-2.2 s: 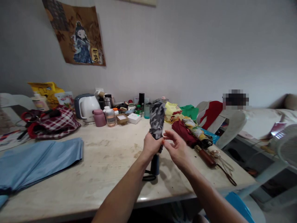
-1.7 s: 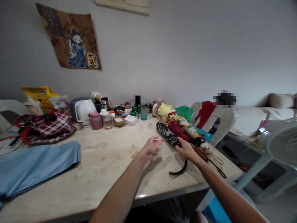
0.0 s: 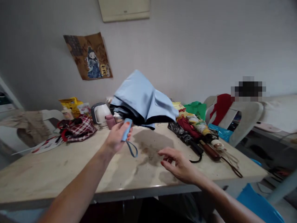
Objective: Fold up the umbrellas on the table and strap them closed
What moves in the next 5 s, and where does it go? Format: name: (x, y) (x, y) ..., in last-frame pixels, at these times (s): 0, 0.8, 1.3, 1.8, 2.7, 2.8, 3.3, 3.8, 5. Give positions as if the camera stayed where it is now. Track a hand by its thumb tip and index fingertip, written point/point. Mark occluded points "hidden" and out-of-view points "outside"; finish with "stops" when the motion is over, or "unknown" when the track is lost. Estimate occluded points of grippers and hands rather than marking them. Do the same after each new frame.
light blue umbrella: (140, 102) (166, 95) (161, 99) (140, 110) (164, 68) (164, 70) (156, 74) (156, 74) (160, 75)
left hand: (131, 124)/(130, 126) (150, 123)/(151, 122) (159, 123)/(162, 125) (150, 121)/(154, 125) (167, 96)/(165, 102) (166, 93)/(166, 100) (168, 93)/(165, 98) (165, 98)/(173, 108) (171, 98)/(167, 104)
right hand: (162, 161)/(157, 156) (164, 120)/(165, 119) (164, 126)/(163, 128) (155, 129)/(157, 135) (159, 118)/(161, 120) (159, 116)/(162, 119) (161, 111)/(163, 116) (184, 112)/(178, 120) (165, 117)/(167, 119)

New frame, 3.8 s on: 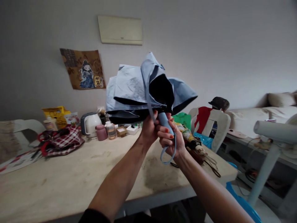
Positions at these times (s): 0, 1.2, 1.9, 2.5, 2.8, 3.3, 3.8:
light blue umbrella: (149, 92) (153, 92) (173, 80) (153, 98) (142, 71) (134, 47) (147, 52)
left hand: (156, 110)/(163, 118) (161, 110)/(158, 114) (158, 115)/(159, 117) (159, 111)/(160, 113) (147, 98)/(148, 98) (138, 80)/(139, 78) (147, 88)/(149, 88)
right hand: (170, 121)/(167, 127) (157, 125)/(158, 127) (167, 113)/(166, 118) (159, 119)/(159, 123) (155, 123)/(153, 130) (155, 128)/(151, 136) (161, 132)/(157, 140)

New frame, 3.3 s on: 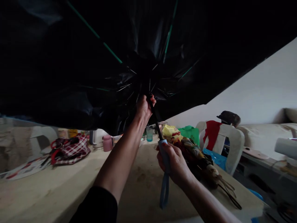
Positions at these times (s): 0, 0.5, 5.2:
light blue umbrella: (146, 71) (156, 75) hidden
left hand: (147, 96)/(148, 94) (155, 103)/(157, 103) unknown
right hand: (163, 142)/(159, 151) (169, 147)/(165, 155) unknown

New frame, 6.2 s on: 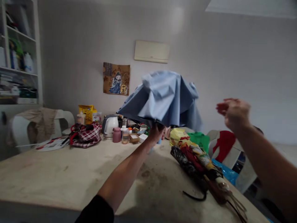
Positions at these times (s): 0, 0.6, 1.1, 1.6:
light blue umbrella: (161, 102) (160, 113) (161, 118) (164, 124)
left hand: (169, 124)/(165, 128) (167, 129)/(166, 136) (165, 139)/(164, 140) (159, 146)/(161, 143)
right hand: (221, 105)/(218, 102) (172, 144)/(171, 142) (161, 145)/(163, 146) (167, 152)/(167, 151)

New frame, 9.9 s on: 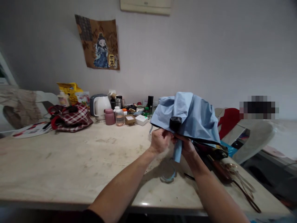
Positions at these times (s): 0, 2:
light blue umbrella: (185, 119) (195, 118)
left hand: (167, 132)/(170, 134) (154, 121)/(157, 125)
right hand: (176, 136)/(178, 136) (191, 138)/(189, 136)

